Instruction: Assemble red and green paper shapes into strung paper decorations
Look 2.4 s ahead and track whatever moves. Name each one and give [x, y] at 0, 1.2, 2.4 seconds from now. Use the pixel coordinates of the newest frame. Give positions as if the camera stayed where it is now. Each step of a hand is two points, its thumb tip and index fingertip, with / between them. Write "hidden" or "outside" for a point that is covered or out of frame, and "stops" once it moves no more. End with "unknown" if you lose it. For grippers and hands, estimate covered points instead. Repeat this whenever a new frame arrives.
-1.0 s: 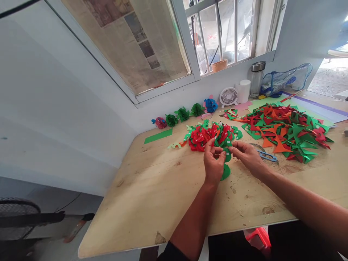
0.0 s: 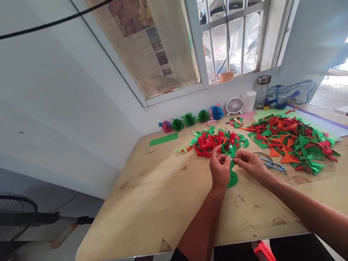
green paper cutout: [232, 156] [229, 147] hidden
left hand: [230, 157]/[222, 147] [209, 154]/[204, 146] [218, 158]/[215, 148]
right hand: [231, 159]/[237, 163] [232, 156]/[230, 156] [233, 172]/[232, 172]

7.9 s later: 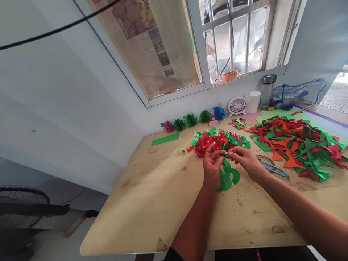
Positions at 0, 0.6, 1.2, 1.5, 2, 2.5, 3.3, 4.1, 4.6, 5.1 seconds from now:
green paper cutout: [232, 173] [232, 173] [225, 160] stops
left hand: [225, 158]/[214, 144] [219, 155]/[211, 144] [222, 155]/[213, 146] [224, 155]/[219, 151] [221, 155]/[213, 148] [222, 158]/[216, 147] [224, 159]/[219, 147] [224, 158]/[217, 147] [224, 159]/[217, 148] [223, 157]/[214, 148]
right hand: [227, 152]/[228, 156] [227, 155]/[229, 157] [227, 157]/[228, 150] [227, 156]/[229, 150] [224, 160]/[225, 152] [225, 158]/[227, 159] [226, 157]/[227, 160] stops

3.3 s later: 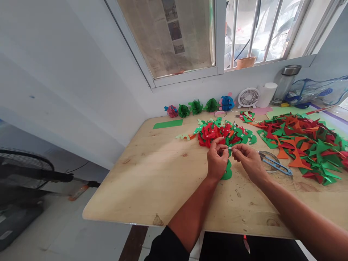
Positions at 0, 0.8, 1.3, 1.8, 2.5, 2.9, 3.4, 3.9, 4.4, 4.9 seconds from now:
green paper cutout: [229, 152] [229, 151] [229, 150] [228, 150] [233, 151] [238, 154] [238, 156] [235, 152] [228, 150] [232, 152]
left hand: [228, 151]/[224, 139] [228, 150]/[223, 138] [228, 151]/[222, 138] [227, 149]/[219, 138] [233, 152]/[226, 140] [239, 155]/[234, 143] [240, 157]/[238, 146] [236, 152]/[228, 139] [229, 148]/[219, 137] [231, 149]/[231, 152]
right hand: [232, 149]/[232, 152] [232, 149]/[232, 152] [233, 150]/[230, 152] [234, 148]/[231, 149] [236, 145]/[237, 150] [242, 141]/[239, 143] [239, 143]/[239, 146] [242, 141]/[243, 146] [230, 151]/[231, 153] [233, 148]/[235, 150]

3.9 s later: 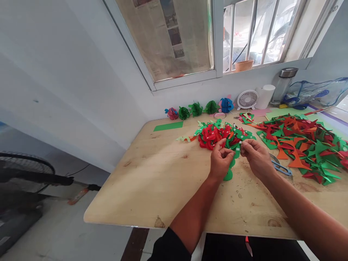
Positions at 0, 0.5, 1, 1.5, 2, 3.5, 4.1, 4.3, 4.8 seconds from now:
left hand: [237, 153]/[228, 140] [229, 149]/[219, 139] [231, 150]/[232, 153] [231, 150]/[230, 152] [231, 148]/[230, 152] [234, 151]/[231, 155] stops
right hand: [242, 142]/[243, 147] [230, 152]/[232, 154] [233, 149]/[235, 151] [233, 149]/[235, 152] [232, 149]/[235, 153] [233, 150]/[235, 153] [252, 143]/[251, 145] [261, 150]/[259, 150] [261, 153]/[260, 155]

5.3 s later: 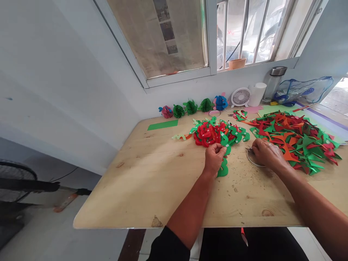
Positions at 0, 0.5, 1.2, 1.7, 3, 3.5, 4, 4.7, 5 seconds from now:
left hand: [228, 147]/[226, 151] [226, 145]/[224, 149] [229, 147]/[229, 149] [230, 150]/[230, 151] [228, 152]/[232, 153] [228, 153]/[232, 153] [229, 153]/[232, 154] [229, 153]/[231, 154] [227, 152]/[229, 152]
right hand: [253, 147]/[253, 149] [239, 145]/[242, 149] [232, 146]/[236, 150] [233, 149]/[235, 153] [233, 150]/[233, 152] [233, 150]/[233, 152] [234, 150]/[233, 152] [233, 151]/[232, 153] [233, 150]/[230, 151]

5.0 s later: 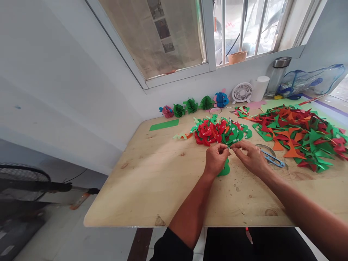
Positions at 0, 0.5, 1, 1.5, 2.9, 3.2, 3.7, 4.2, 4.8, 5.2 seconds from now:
green paper cutout: [229, 145] [229, 142] [231, 140] [230, 142] [221, 148] [229, 152] [231, 154] [229, 154] [243, 162] [243, 163]
blue utility knife: [273, 160] [273, 160] [273, 160] [273, 160] hidden [257, 148] [268, 140] [269, 146] [263, 146] [268, 142]
thin roll of tape: [265, 154] [265, 154] [265, 154] [265, 154] [265, 154] [265, 154] [265, 154] [265, 154] [255, 153] [258, 149]
left hand: [228, 150]/[231, 151] [227, 148]/[226, 148] [232, 148]/[229, 151] [230, 146]/[226, 140] [222, 143]/[220, 145] [234, 149]/[230, 150] [236, 153]/[233, 152] [241, 154]/[236, 151] [249, 165]/[256, 163] [251, 165]/[254, 163]
right hand: [234, 148]/[231, 150] [238, 144]/[235, 143] [235, 146]/[236, 153] [233, 148]/[239, 155] [248, 140]/[248, 143] [258, 150]/[260, 148] [264, 143]/[264, 140] [270, 149]/[269, 146] [257, 148]/[257, 149] [256, 145]/[256, 147]

